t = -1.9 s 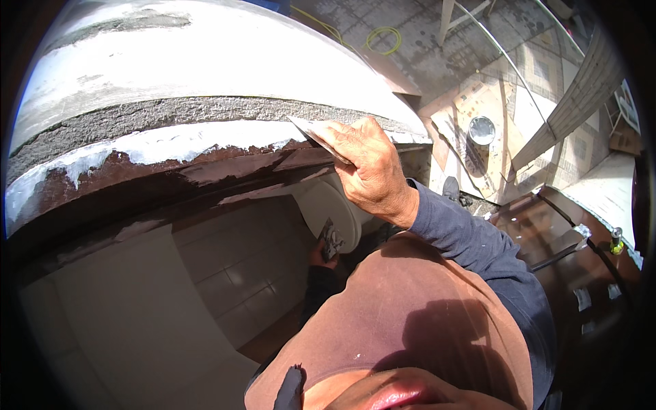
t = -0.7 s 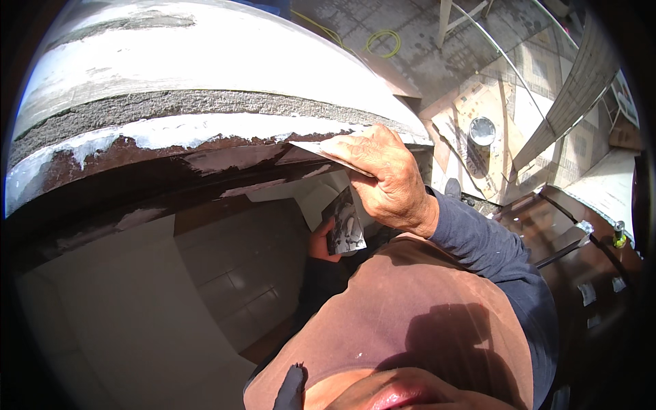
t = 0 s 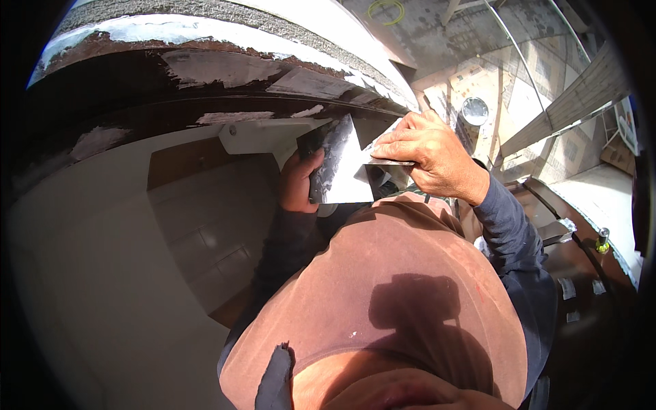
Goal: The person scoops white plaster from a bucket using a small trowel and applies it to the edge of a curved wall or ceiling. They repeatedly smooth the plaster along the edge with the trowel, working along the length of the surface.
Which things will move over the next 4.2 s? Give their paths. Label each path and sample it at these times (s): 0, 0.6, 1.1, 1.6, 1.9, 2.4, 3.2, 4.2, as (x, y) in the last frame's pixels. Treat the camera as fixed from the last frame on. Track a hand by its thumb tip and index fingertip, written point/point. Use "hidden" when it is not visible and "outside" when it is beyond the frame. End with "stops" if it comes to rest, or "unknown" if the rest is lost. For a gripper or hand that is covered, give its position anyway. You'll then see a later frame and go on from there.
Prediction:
small metal plaster scraper: (387, 149) (374, 162) (394, 159) (366, 81) (372, 91) (383, 82) (384, 82) (393, 94)
wide plaster-covered metal scraper: (336, 164) (337, 160) (341, 163) (311, 196) (312, 218) (313, 224) stops
left hand: (319, 154)/(326, 141) (324, 158)/(335, 155) (323, 151)/(332, 136) (298, 196)/(300, 194) (299, 217)/(302, 215) (313, 230)/(304, 220) stops
right hand: (404, 160)/(376, 155) (391, 188)/(355, 179) (414, 172)/(391, 174) (381, 101)/(362, 72) (381, 105)/(358, 77) (394, 96)/(376, 70) (397, 103)/(380, 76) (397, 109)/(381, 87)

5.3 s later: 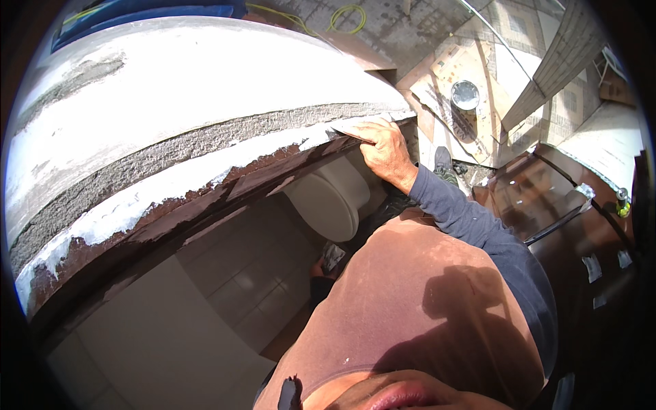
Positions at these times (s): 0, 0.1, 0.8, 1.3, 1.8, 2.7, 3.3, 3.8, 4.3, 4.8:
small metal plaster scraper: (354, 133) (355, 140) (385, 134) (379, 143) (338, 162) (343, 160) (336, 167) (369, 143) (388, 134) (374, 140)
wide plaster-covered metal scraper: (332, 257) (332, 257) (329, 260) (328, 265) (332, 262) (333, 265) (334, 262) (334, 260) (321, 266) (321, 268)
left hand: (334, 266)/(324, 257) (336, 264)/(327, 256) (319, 261)/(322, 258) (319, 265)/(320, 261) (330, 263)/(331, 258) (325, 265)/(327, 260) (332, 264)/(330, 260) (323, 261)/(326, 257) (314, 266)/(319, 263) (310, 268)/(316, 264)
right hand: (367, 145)/(348, 129) (377, 152)/(355, 137) (394, 146)/(383, 128) (388, 154)/(374, 135) (350, 176)/(332, 153) (355, 169)/(343, 143) (350, 184)/(333, 155) (380, 152)/(366, 126) (397, 142)/(390, 128) (383, 147)/(370, 132)

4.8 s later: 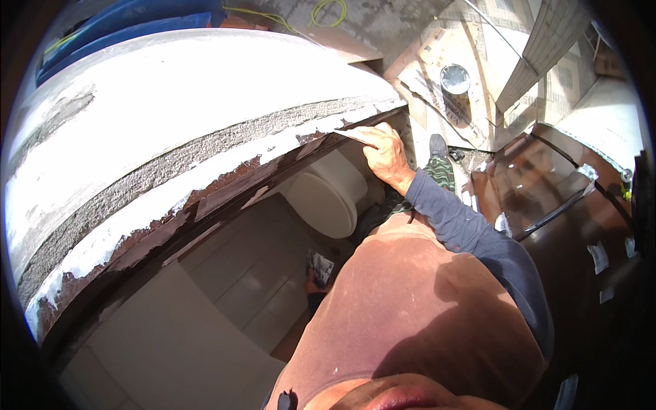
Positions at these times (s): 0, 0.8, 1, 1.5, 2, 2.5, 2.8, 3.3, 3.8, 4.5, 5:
small metal plaster scraper: (356, 136) (351, 132) (346, 131) (358, 125) (368, 117) (355, 122) (362, 123) (354, 126) (357, 126) (383, 127) (359, 129)
right hand: (366, 143)/(351, 129) (357, 141)/(341, 127) (360, 141)/(342, 127) (367, 134)/(353, 123) (373, 129)/(359, 117) (364, 131)/(347, 119) (368, 135)/(352, 121) (366, 135)/(350, 123) (366, 139)/(350, 122) (393, 136)/(382, 120) (370, 137)/(356, 124)

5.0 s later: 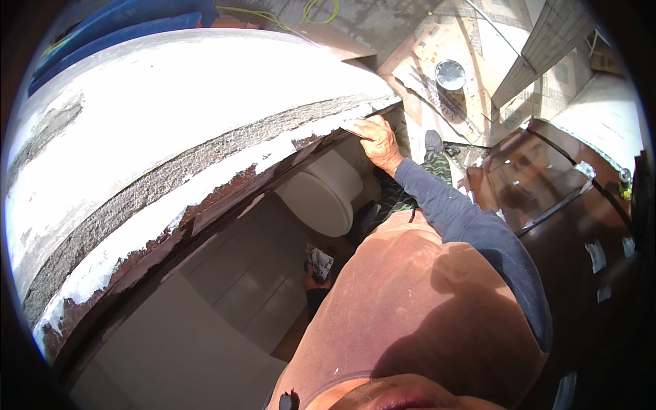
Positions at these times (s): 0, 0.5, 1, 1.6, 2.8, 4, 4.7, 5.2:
small metal plaster scraper: (355, 129) (363, 126) (344, 198) (352, 209) (376, 122) (348, 126) (353, 130) (329, 137)
wide plaster-covered metal scraper: (319, 262) (319, 249) (321, 221) (310, 226) (247, 250) (247, 251) (247, 248) (248, 245)
left hand: (308, 264)/(311, 260) (305, 252)/(310, 248) (303, 222)/(299, 208) (290, 229)/(290, 215) (243, 270)/(233, 256) stops
right hand: (366, 137)/(351, 123) (373, 136)/(362, 122) (363, 205)/(337, 212) (369, 216)/(338, 225) (381, 129)/(371, 118) (358, 134)/(334, 123) (362, 137)/(341, 123) (350, 149)/(324, 133)

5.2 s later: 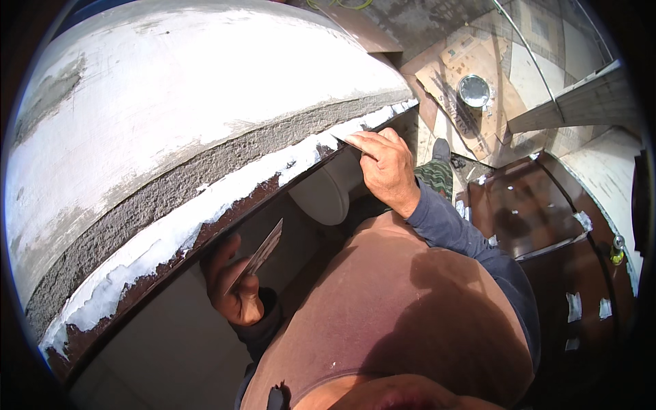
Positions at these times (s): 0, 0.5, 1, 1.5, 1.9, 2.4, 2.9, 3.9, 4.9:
small metal plaster scraper: (355, 145) (352, 155) (385, 141) (386, 132) (391, 129) (376, 127) (378, 132) (340, 255) (454, 260)
wide plaster-covered metal scraper: (259, 254) (261, 253) (260, 253) (252, 260) (254, 259) (256, 257) (257, 256) (280, 259) (221, 283)
left hand: (256, 280)/(243, 258) (257, 279)/(247, 256) (255, 280)/(245, 258) (244, 281)/(240, 252) (245, 281)/(240, 252) (251, 279)/(241, 255) (252, 279)/(240, 257) (260, 280)/(252, 250) (201, 310)/(203, 284)
right hand: (374, 161)/(351, 140) (370, 164)/(348, 150) (405, 157)/(389, 138) (389, 140)/(379, 126) (392, 139)/(379, 125) (388, 139)/(375, 123) (390, 142)/(375, 130) (364, 296)/(344, 311) (477, 275)/(454, 289)

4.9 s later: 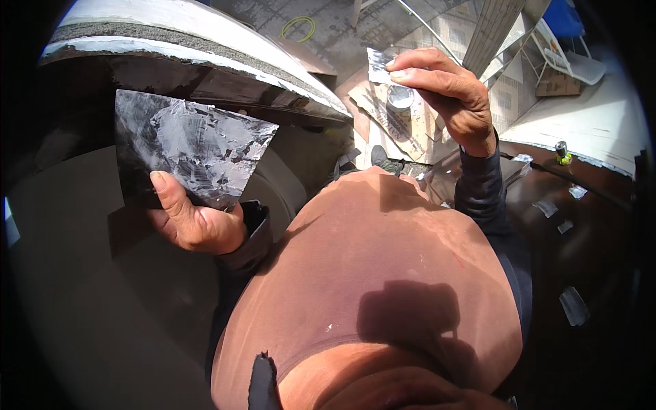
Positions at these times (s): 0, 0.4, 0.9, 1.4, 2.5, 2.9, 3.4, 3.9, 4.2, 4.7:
small metal plaster scraper: (387, 68) (442, 84) (302, 35) (160, 46) (139, 74) (123, 73) (162, 67) (167, 31) (176, 72) (186, 47)
wide plaster-covered metal scraper: (190, 149) (278, 158) (302, 184) (319, 211) (322, 210) (323, 210) (325, 209) (323, 210) stops
left hand: (159, 179)/(167, 161) (268, 170)/(266, 160) (295, 180)/(287, 187) (308, 209)/(301, 216) (311, 209)/(304, 215) (311, 208)/(305, 216) (314, 208)/(309, 216) (312, 208)/(305, 216) (312, 212)/(308, 219) (313, 213)/(308, 221)
right hand: (415, 93)/(397, 83) (466, 96)/(473, 67) (319, 43)/(298, 21) (195, 49)/(135, 26) (187, 70)/(118, 47) (178, 72)/(114, 53) (194, 70)/(139, 39) (201, 44)/(151, 21) (214, 74)/(163, 49) (216, 61)/(170, 30)

